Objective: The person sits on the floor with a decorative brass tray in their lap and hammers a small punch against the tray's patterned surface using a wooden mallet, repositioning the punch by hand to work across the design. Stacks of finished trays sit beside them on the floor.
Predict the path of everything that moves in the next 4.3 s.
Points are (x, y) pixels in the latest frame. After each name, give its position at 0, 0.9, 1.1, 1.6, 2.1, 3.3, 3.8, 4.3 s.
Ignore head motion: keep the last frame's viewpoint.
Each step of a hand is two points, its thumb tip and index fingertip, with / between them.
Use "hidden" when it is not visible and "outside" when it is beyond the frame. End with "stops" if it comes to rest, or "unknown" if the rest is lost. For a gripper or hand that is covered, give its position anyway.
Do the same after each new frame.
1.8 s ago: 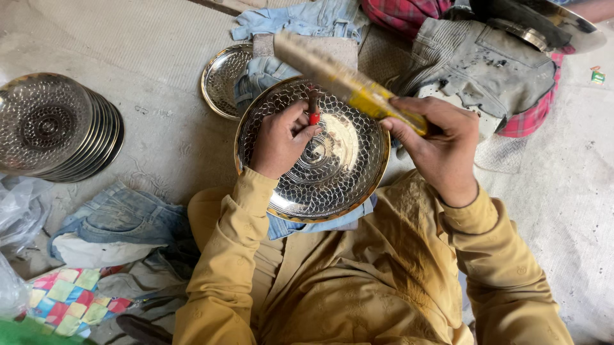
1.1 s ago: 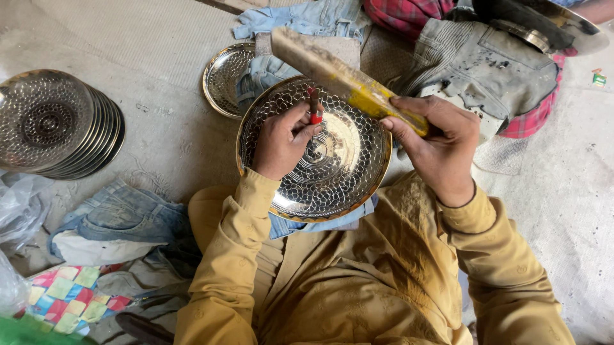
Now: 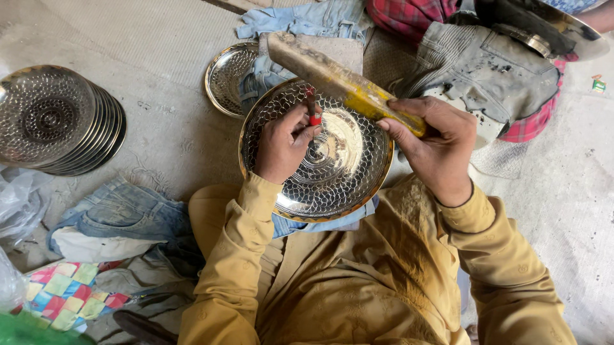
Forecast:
wooden mallet with yellow handle: (347, 84) (342, 93) (338, 87) (336, 96) (332, 98) (327, 93) (331, 105) (327, 104)
left hand: (321, 129)/(318, 111) (320, 128)/(312, 117) (318, 127)/(311, 115) (318, 128)/(311, 120) (316, 128)/(308, 120) (314, 130)/(309, 113) (315, 130)/(308, 120) (314, 129)/(307, 123)
right hand: (383, 120)/(397, 102) (374, 125)/(388, 103) (373, 121)/(388, 104) (369, 130)/(381, 109) (364, 130)/(372, 109) (361, 125)/(373, 100) (359, 133)/(367, 110) (356, 134)/(361, 112)

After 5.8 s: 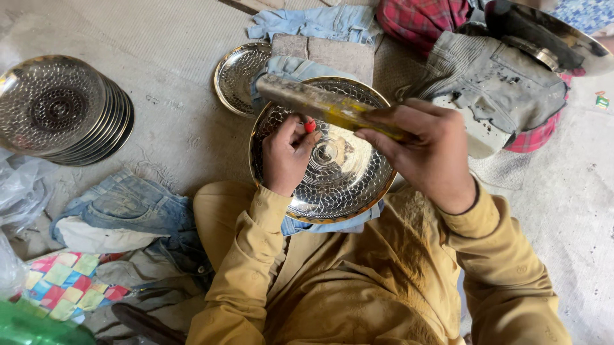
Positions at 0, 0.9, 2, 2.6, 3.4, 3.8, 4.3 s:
wooden mallet with yellow handle: (336, 108) (397, 158) hidden (384, 200) (330, 180) (297, 201) (301, 202)
small metal punch with red band: (310, 126) (212, 161) (213, 159) (210, 190) (250, 206) hidden hidden
left hand: (317, 133)/(310, 125) (220, 152)/(211, 146) (221, 147)/(216, 138) (219, 180)/(203, 174) (265, 204)/(246, 196) (261, 207)/(251, 198) (263, 208)/(252, 200)
right hand: (361, 137)/(368, 116) (381, 188)/(389, 166) (342, 207)/(340, 193) (381, 189)/(378, 181) (366, 219)/(373, 182) (342, 229)/(335, 203) (338, 232)/(326, 204)

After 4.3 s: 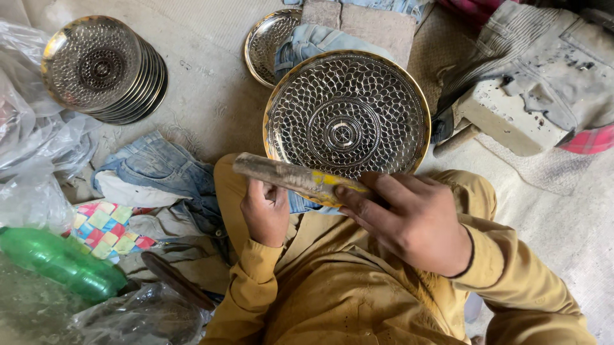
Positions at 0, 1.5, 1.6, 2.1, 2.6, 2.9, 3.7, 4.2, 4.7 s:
wooden mallet with yellow handle: (312, 183) (330, 147) (326, 128) (338, 135) (342, 142) (340, 121) (353, 141) (370, 149) (366, 163)
small metal punch with red band: hidden (289, 160) (290, 158) (295, 159) (297, 159) (299, 159) (295, 161) (255, 137) (263, 181)
left hand: (281, 182)/(271, 174) (301, 170)/(289, 157) (302, 168)/(291, 154) (305, 170)/(293, 161) (307, 172)/(296, 163) (307, 172)/(299, 164) (303, 167)/(294, 159) (260, 141)/(255, 134) (277, 183)/(260, 175)
right hand: (347, 218)/(337, 189) (352, 172)/(355, 146) (354, 163)/(357, 138) (360, 158)/(364, 137) (368, 152)/(372, 139) (368, 153)/(370, 139) (388, 166)/(394, 146) (387, 196)/(401, 164) (391, 205)/(404, 174)

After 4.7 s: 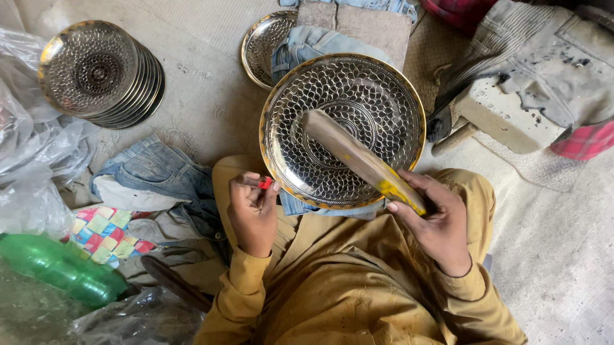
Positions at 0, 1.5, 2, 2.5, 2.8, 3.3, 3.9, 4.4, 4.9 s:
wooden mallet with yellow handle: (365, 163) (302, 185) (305, 188) (307, 187) (292, 179) (310, 166) (327, 140) (336, 144) (340, 123)
small metal punch with red band: (262, 183) hidden hidden hidden hidden (279, 175) (286, 162) (291, 162) (295, 162)
left hand: (276, 184)/(259, 177) (280, 187)/(271, 180) (281, 192)/(271, 185) (280, 186)/(270, 178) (281, 184)/(272, 177) (290, 175)/(278, 169) (299, 172)/(287, 163) (302, 174)/(292, 165) (304, 175)/(296, 166)
right hand: (390, 205)/(403, 174) (352, 222)/(350, 192) (350, 223)/(342, 194) (339, 224)/(337, 194) (339, 215)/(336, 188) (339, 198)/(336, 170) (354, 164)/(358, 144) (368, 155)/(373, 141) (373, 155)/(376, 141)

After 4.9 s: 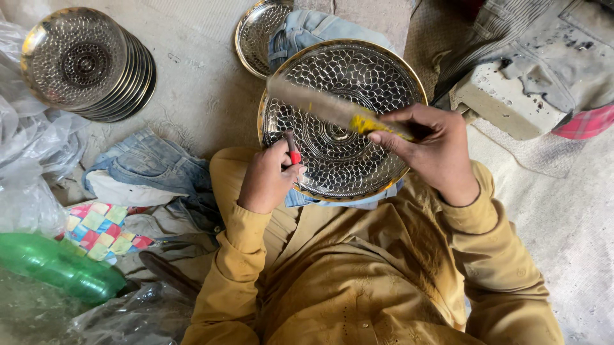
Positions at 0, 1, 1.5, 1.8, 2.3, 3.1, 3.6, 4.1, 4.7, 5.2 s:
wooden mallet with yellow handle: (340, 112) (405, 138) (360, 146) (314, 174) (308, 178) (302, 164) (307, 131) (324, 137) (335, 131) (342, 114)
small metal punch with red band: (294, 153) (257, 148) (256, 169) hidden hidden hidden (273, 154) (279, 152) (285, 151) (291, 151)
left hand: (303, 166)/(295, 158) (263, 148)/(260, 146) (272, 169)/(256, 163) (271, 175)/(255, 166) (276, 178)/(266, 167) (279, 168)/(269, 161) (287, 161)/(272, 151) (292, 160)/(279, 149) (295, 162)/(284, 152) (301, 166)/(291, 153)
right hand: (374, 144)/(376, 130) (392, 193)/(400, 171) (388, 194)/(404, 163) (363, 211)/(366, 178) (350, 212)/(347, 186) (338, 198)/(334, 167) (341, 170)/(345, 144) (350, 159)/(355, 137) (364, 151)/(369, 133) (374, 141)/(380, 124)

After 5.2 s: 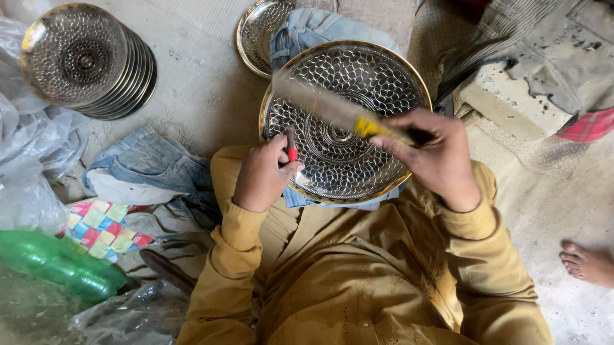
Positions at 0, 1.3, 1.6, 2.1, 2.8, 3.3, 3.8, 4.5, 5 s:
wooden mallet with yellow handle: (343, 114) (355, 170) (326, 178) (340, 183) (347, 187) (325, 184) (345, 173) (343, 153) (339, 138)
small metal punch with red band: (292, 150) (271, 189) hidden hidden hidden hidden hidden (288, 181) (291, 175)
left hand: (302, 165)/(292, 152) (285, 190)/(274, 188) (283, 196)/(277, 189) (288, 198)/(278, 189) (288, 203)/(278, 193) (292, 196)/(280, 193) (293, 194)/(284, 184) (301, 185)/(290, 179) (303, 182)/(295, 174)
right hand: (376, 141)/(382, 125) (375, 199)/(375, 160) (376, 189)/(351, 148) (358, 192)/(317, 165) (349, 197)/(311, 170) (344, 194)/(308, 163) (344, 181)/(311, 150) (340, 157)/(314, 128) (342, 146)/(320, 121)

